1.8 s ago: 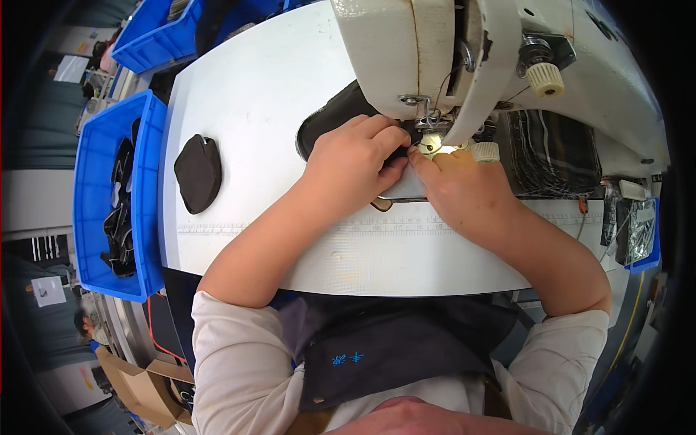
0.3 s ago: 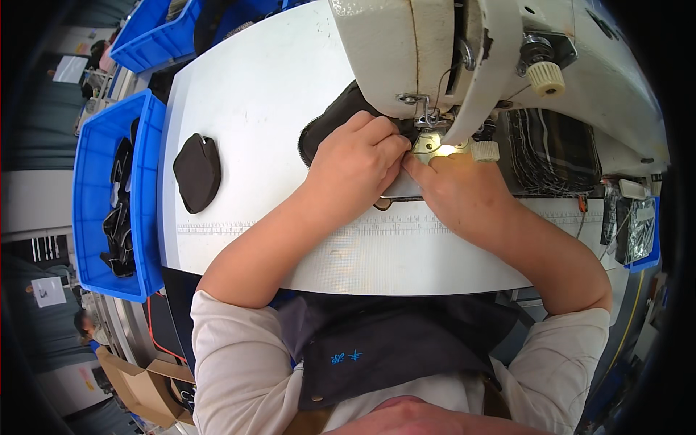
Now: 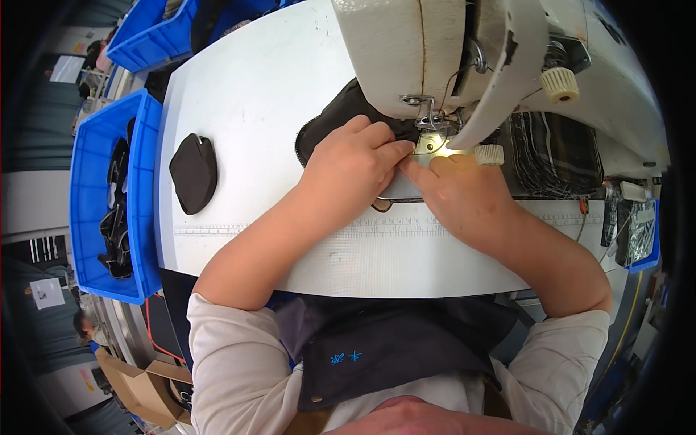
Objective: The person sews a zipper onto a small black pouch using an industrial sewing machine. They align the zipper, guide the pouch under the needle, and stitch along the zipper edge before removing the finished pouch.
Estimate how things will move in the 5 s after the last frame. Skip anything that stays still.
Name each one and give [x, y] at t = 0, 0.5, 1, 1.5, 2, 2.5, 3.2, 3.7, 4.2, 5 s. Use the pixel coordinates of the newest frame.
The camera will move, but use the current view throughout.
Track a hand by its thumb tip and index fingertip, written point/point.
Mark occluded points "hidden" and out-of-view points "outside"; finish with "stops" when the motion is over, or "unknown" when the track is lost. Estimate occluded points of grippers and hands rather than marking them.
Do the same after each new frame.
black zippered pouch with plaid lining: [357, 133] [355, 132] [356, 143] [357, 156] [368, 154] [373, 159] [374, 153] [374, 150] [375, 150] [369, 135]
left hand: [390, 166]/[406, 146] [395, 162]/[408, 144] [399, 158]/[406, 135] [400, 154]/[409, 134] [396, 204]/[408, 149] [391, 203]/[413, 155] [401, 188]/[415, 144] [394, 191]/[415, 156] [397, 182]/[418, 157] [380, 167]/[388, 160]
right hand: [436, 189]/[415, 163] [430, 188]/[417, 161] [433, 184]/[423, 164] [435, 175]/[428, 158] [449, 193]/[432, 165] [428, 223]/[417, 203] [435, 211]/[427, 191] [434, 220]/[423, 192] [433, 219]/[423, 191] [433, 198]/[424, 176]

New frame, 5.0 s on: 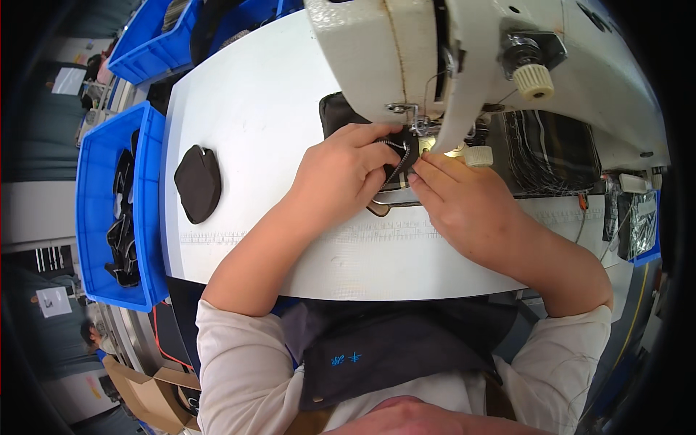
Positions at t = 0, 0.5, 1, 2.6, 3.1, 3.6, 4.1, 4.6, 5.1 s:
black zippered pouch with plaid lining: [368, 141] [368, 140] [368, 140] [365, 128] [358, 123] [358, 122] [356, 123] [351, 137] [352, 136]
left hand: [379, 172]/[386, 165] [394, 171]/[402, 159] [390, 184]/[402, 167] [390, 168]/[406, 153] [398, 164]/[409, 140] [389, 165]/[401, 151] [387, 160]/[403, 148] [397, 165]/[410, 144] [389, 169]/[400, 152]
right hand: [432, 201]/[422, 180] [421, 215]/[412, 193] [416, 221]/[410, 203] [425, 205]/[410, 181] [433, 198]/[419, 172] [424, 201]/[408, 175] [422, 201]/[407, 178] [430, 196]/[417, 175] [425, 200]/[413, 180]

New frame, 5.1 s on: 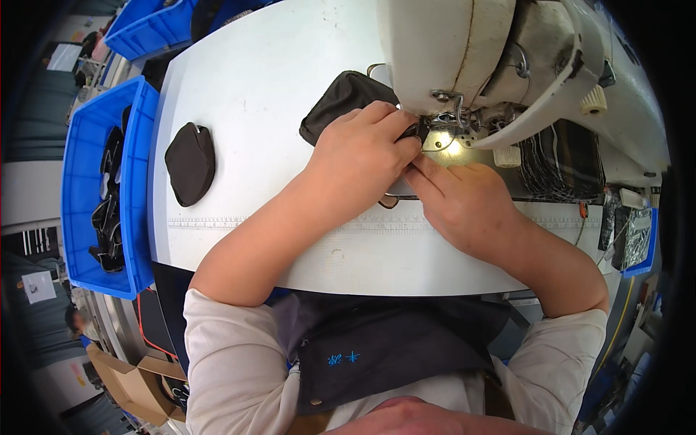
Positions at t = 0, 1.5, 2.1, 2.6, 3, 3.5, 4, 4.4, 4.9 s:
black zippered pouch with plaid lining: [361, 123] [372, 150] [372, 152] [374, 150] [372, 153] [372, 153] [373, 151] [369, 135] [371, 125]
left hand: [397, 160]/[410, 143] [380, 161]/[407, 151] [376, 182]/[383, 165] [387, 167]/[410, 145] [398, 182]/[413, 171] [402, 186]/[418, 174] [402, 196]/[426, 173] [406, 171]/[423, 150] [402, 163]/[415, 141]
right hand: [431, 195]/[421, 174] [431, 219]/[418, 197] [427, 220]/[422, 207] [426, 216]/[419, 197] [426, 226]/[420, 203] [428, 232]/[422, 206] [431, 235]/[426, 211] [431, 212]/[424, 188] [433, 202]/[423, 179]

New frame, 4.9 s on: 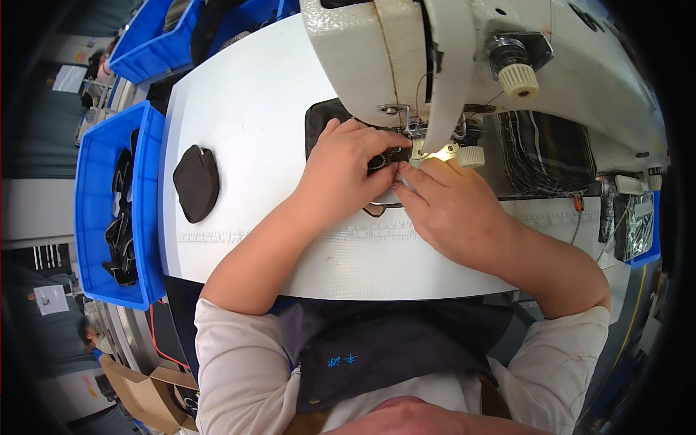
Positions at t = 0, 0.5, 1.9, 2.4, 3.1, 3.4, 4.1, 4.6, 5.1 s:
black zippered pouch with plaid lining: [357, 139] [357, 143] [355, 141] [356, 137] [354, 145] [353, 144] [352, 153] stops

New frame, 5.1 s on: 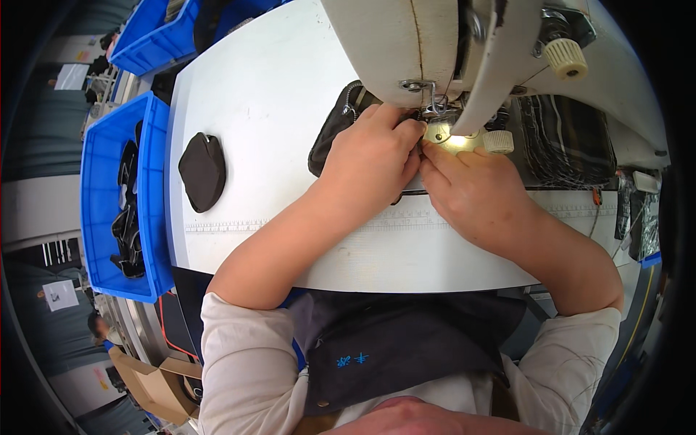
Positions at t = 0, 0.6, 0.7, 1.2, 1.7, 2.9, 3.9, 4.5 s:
black zippered pouch with plaid lining: [365, 139] [375, 146] [376, 147] [380, 152] [381, 160] [387, 166] [383, 156] [381, 134]
left hand: [411, 147]/[419, 126] [403, 146]/[405, 136] [402, 141]/[403, 134] [412, 136]/[417, 130] [397, 119]/[387, 113] [380, 129]/[366, 124] [400, 178]/[419, 150] [398, 152]/[413, 122]
right hand: [442, 188]/[431, 161] [439, 186]/[438, 175] [439, 182]/[437, 171] [428, 189]/[429, 188] [435, 198]/[439, 196] [444, 198]/[448, 198] [450, 196]/[448, 189] [452, 181]/[433, 152]

